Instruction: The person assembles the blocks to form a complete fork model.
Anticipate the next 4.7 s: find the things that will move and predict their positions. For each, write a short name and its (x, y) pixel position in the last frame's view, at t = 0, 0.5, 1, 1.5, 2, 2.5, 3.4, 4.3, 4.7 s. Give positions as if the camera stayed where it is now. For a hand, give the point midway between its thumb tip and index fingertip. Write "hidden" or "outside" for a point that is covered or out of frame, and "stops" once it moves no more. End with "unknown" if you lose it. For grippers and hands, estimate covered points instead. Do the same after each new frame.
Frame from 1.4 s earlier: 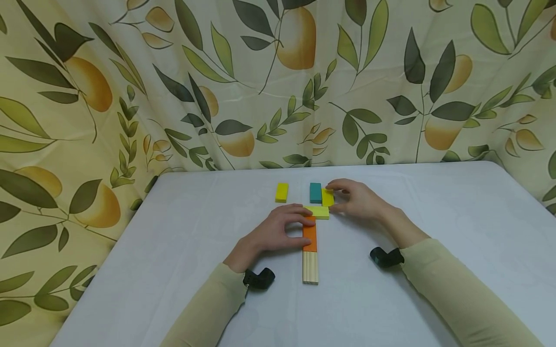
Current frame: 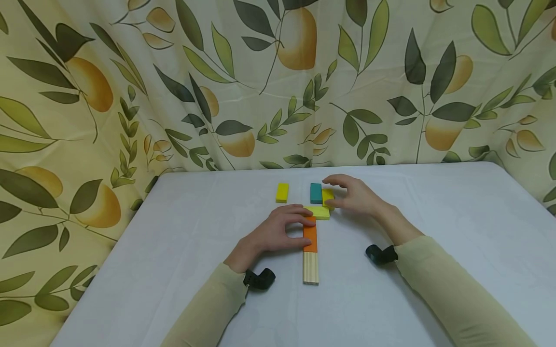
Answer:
right hand: (334, 192) (330, 191) (327, 190) (324, 191) (322, 192) (322, 193) (319, 192) stops

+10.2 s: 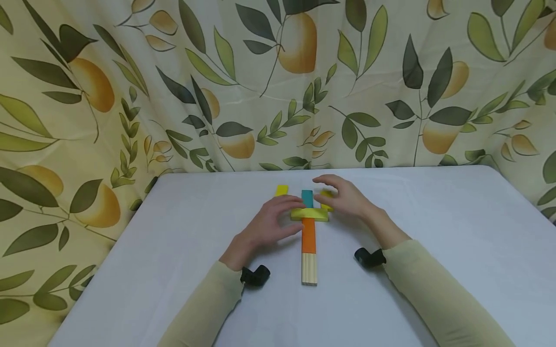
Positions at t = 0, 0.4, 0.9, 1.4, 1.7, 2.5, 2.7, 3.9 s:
left hand: (314, 217) (308, 210) (304, 204) (298, 198) (297, 195) (292, 189) (293, 189) (293, 196)
right hand: (324, 188) (323, 191) (323, 197) (318, 204) (317, 208) (317, 214) stops

